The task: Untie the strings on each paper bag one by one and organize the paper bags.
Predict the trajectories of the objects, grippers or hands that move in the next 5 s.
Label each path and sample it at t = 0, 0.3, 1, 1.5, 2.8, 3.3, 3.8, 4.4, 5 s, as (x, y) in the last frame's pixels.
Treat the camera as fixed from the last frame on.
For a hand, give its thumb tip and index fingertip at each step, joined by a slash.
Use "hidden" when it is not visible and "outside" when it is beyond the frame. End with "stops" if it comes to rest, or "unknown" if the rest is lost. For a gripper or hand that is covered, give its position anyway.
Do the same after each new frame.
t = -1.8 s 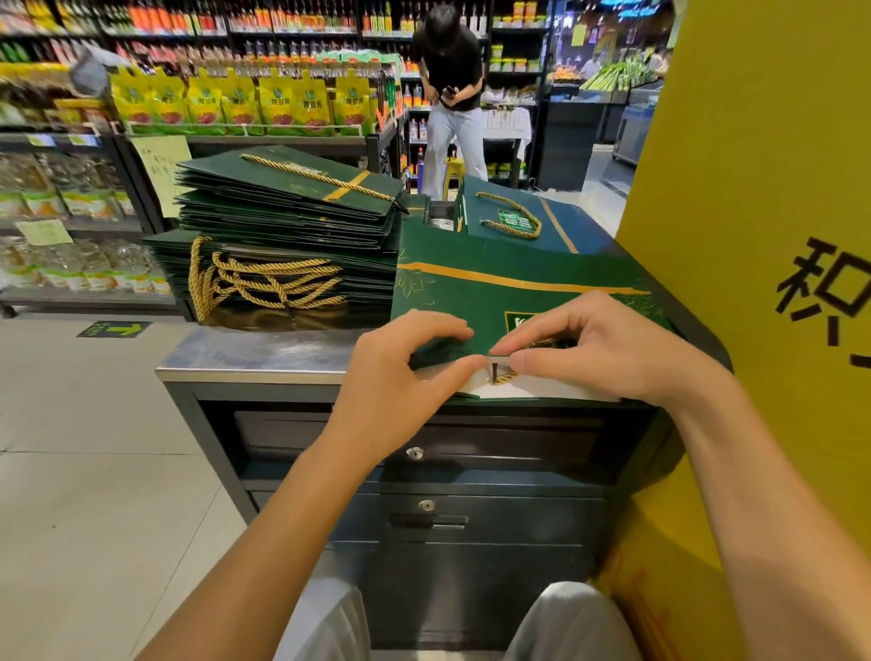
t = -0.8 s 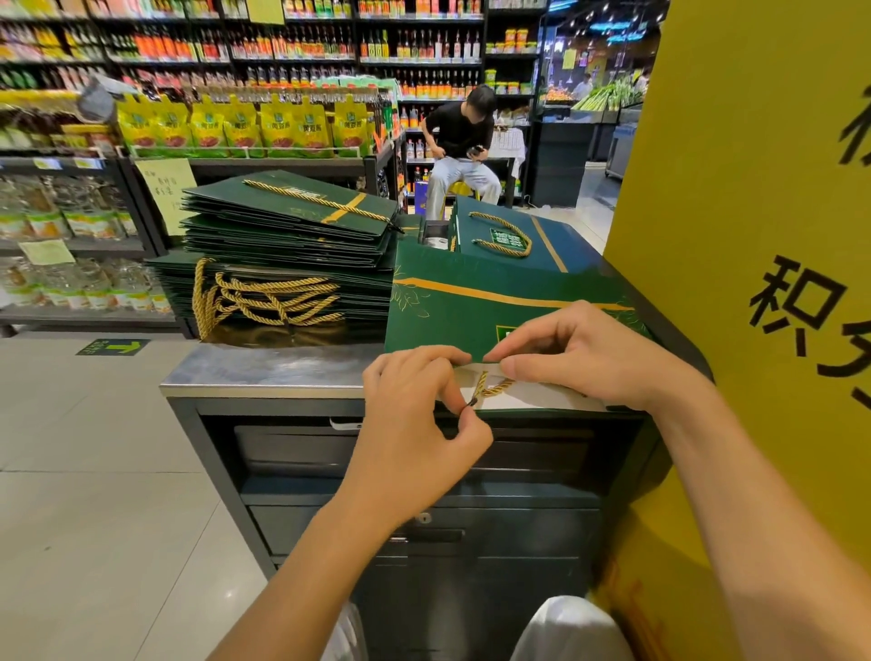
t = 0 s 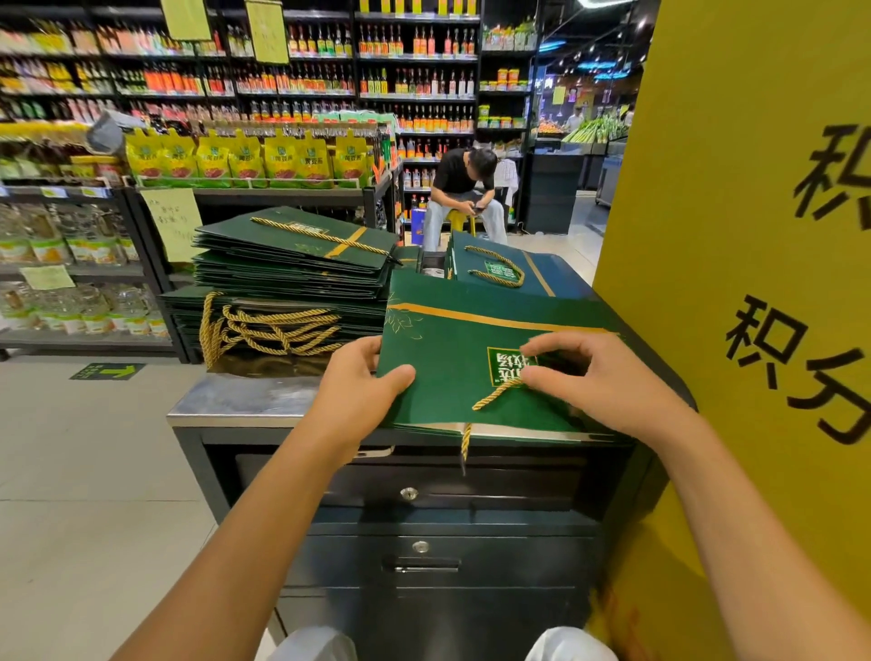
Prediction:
green paper bag with gold rope handles: (501, 352) (491, 333) (601, 266) (608, 372) (527, 397) (521, 396) (518, 394) stops
left hand: (406, 369)/(416, 346) (398, 349)/(402, 325) (459, 308)/(474, 282) (499, 468)/(514, 434) (432, 358)/(437, 357) (430, 358)/(440, 353) (428, 357)/(440, 359) (429, 352)/(439, 357) (437, 378)/(450, 345)
right hand: (521, 370)/(517, 350) (550, 346)/(560, 321) (699, 189)/(620, 230) (663, 314)/(666, 330) (438, 315)/(461, 341) (444, 347)/(465, 365) (495, 335)/(496, 354) (451, 396)/(442, 360) (488, 348)/(482, 352)

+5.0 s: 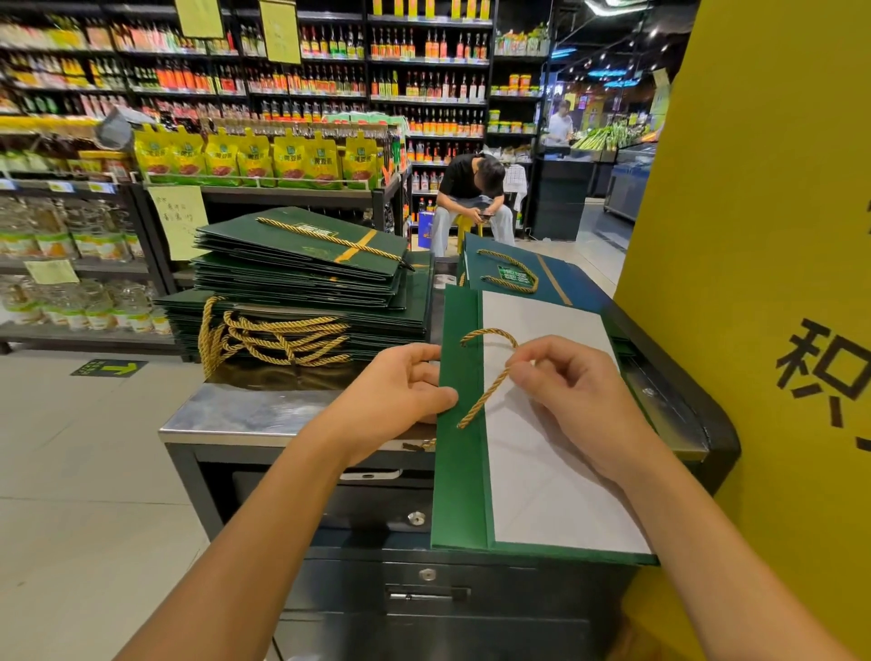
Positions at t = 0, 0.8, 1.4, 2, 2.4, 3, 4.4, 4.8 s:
green paper bag with gold rope handles: (538, 414) (544, 393) (755, 101) (552, 394) (540, 397) (540, 408) (526, 413) (525, 401)
left hand: (454, 396)/(467, 361) (438, 362)/(440, 357) (448, 209)/(455, 204) (440, 366)/(428, 359) (443, 373)/(436, 369) (438, 376)/(437, 384) (436, 373)/(432, 375) (422, 367)/(424, 370)
right hand: (510, 366)/(504, 371) (614, 361)/(621, 369) (843, 166)/(801, 189) (609, 388)/(618, 384) (528, 352)/(531, 347) (466, 350)/(469, 360) (550, 351)/(547, 344) (519, 391)/(525, 358)

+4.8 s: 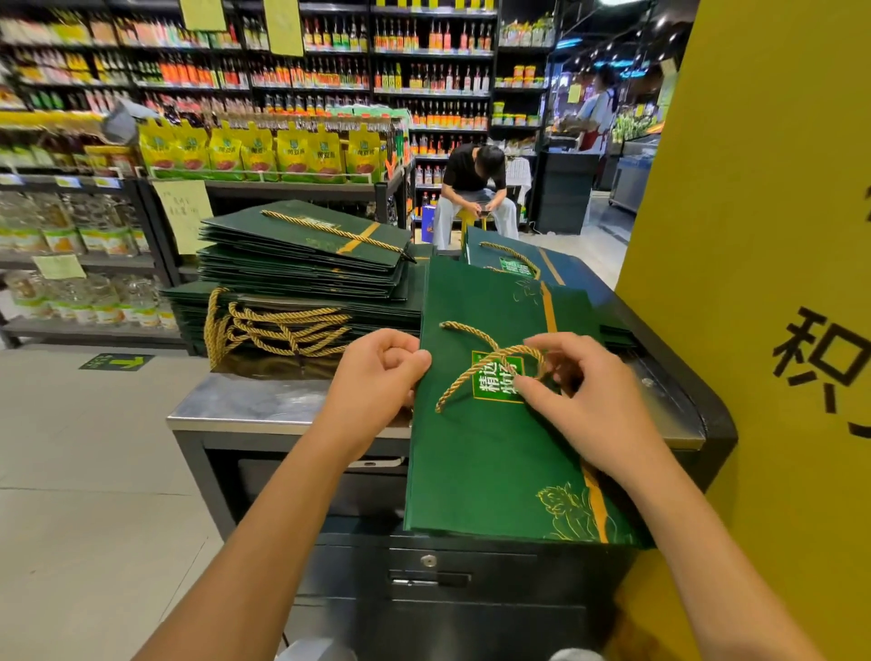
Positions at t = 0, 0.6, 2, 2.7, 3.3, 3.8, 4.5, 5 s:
green paper bag with gold rope handles: (520, 388) (527, 390) (543, 237) (537, 261) (529, 239) stops
green paper bag with gold rope handles: (310, 229) (310, 229) (310, 229) (310, 229) (310, 229) (310, 229) (347, 206) (475, 256)
left hand: (422, 357)/(423, 360) (419, 356)/(441, 325) (481, 241)/(482, 242) (516, 274)/(512, 257) (492, 229)/(484, 241) (268, 204)/(237, 210) (260, 241)/(242, 240) (372, 274)/(364, 263)
right hand: (516, 381)/(523, 348) (561, 385)/(589, 363) (577, 264)/(579, 259) (536, 276)/(541, 265) (531, 240)/(532, 256) (368, 222)/(420, 250) (395, 239)/(418, 231) (552, 303)/(560, 289)

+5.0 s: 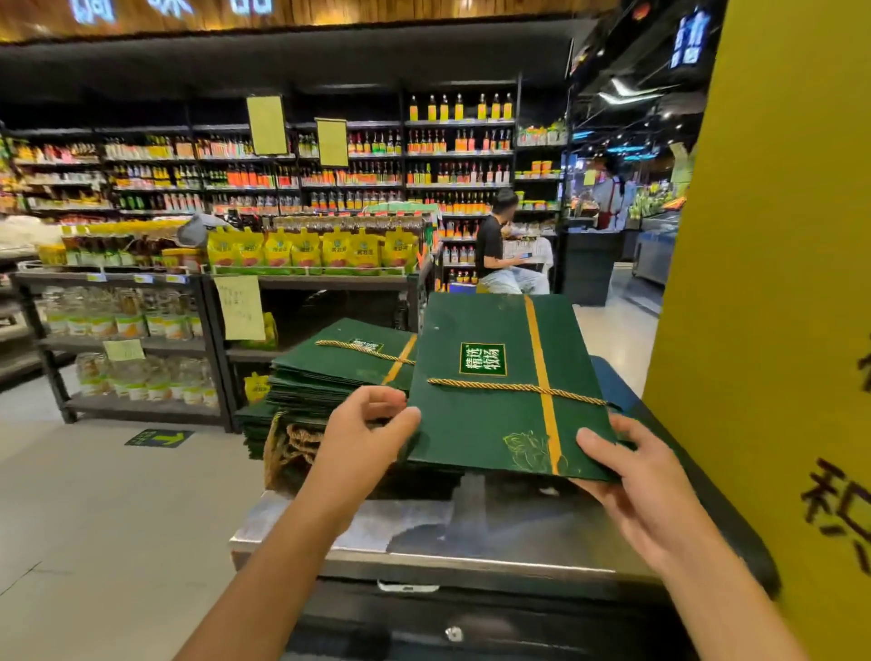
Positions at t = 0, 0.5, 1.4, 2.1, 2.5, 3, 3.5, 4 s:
green paper bag with gold rope handles: (504, 382) (556, 447) (556, 466) (585, 534) (591, 560) (595, 550) (605, 552) (605, 553)
left hand: (414, 409)/(407, 397) (480, 462)/(467, 431) (479, 475)/(472, 432) (484, 493)/(494, 493) (492, 488)/(497, 465) (496, 483)/(504, 448) (512, 471)/(510, 426) (520, 477)/(524, 446)
right hand: (578, 435)/(585, 417) (645, 493)/(658, 477) (619, 455)/(622, 434) (545, 445)/(543, 437) (520, 462)/(517, 457) (522, 468)/(517, 461) (531, 465)/(524, 441) (544, 471)/(511, 447)

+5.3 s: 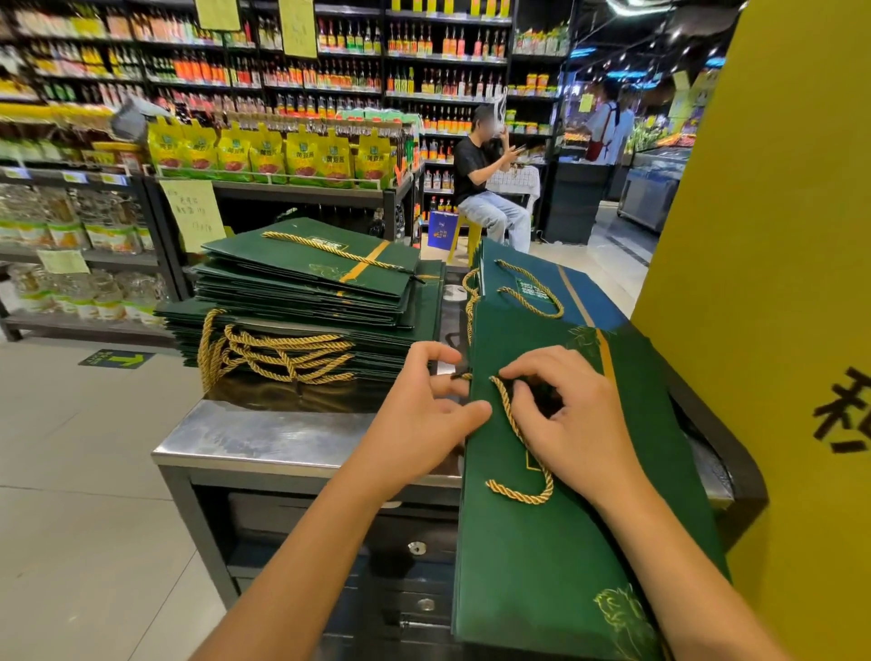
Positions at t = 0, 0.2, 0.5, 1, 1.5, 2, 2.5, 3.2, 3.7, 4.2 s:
green paper bag with gold rope handles: (578, 463) (562, 446) (550, 438) (549, 362) (665, 189) (569, 397) (563, 440) (562, 459) (560, 454) (555, 455)
left hand: (487, 404)/(462, 364) (471, 399)/(451, 361) (451, 385)/(452, 368) (431, 307)/(434, 315) (423, 232)/(433, 217) (446, 350)/(448, 349) (463, 401)/(471, 400) (463, 410)/(467, 411) (462, 405)/(466, 409) (457, 403)/(463, 405)
right hand: (518, 386)/(503, 376) (512, 397)/(503, 376) (576, 388)/(602, 358) (646, 315)/(647, 326) (806, 229)/(752, 245) (645, 380)/(662, 342) (534, 378)/(538, 371) (475, 377)/(482, 401) (524, 362)/(512, 381) (520, 387)/(523, 366)

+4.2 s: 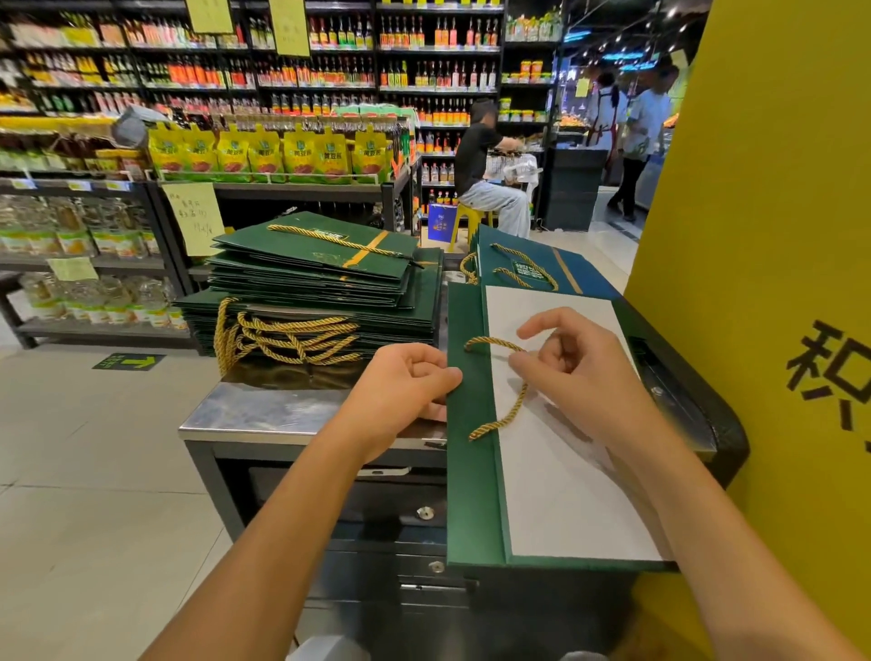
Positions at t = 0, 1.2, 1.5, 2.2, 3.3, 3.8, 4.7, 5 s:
green paper bag with gold rope handles: (547, 416) (544, 420) (539, 407) (625, 180) (540, 397) (535, 411) stops
left hand: (455, 374)/(461, 376) (450, 377)/(457, 369) (443, 368)/(451, 357) (434, 222)/(446, 222) (453, 366)/(450, 367) (447, 372)/(444, 372) stops
right hand: (513, 354)/(514, 335) (518, 388)/(519, 374) (599, 367)/(633, 349) (840, 179)/(801, 196) (606, 380)/(622, 347) (458, 341)/(458, 339) (466, 429)/(463, 416) (537, 346)/(529, 347)

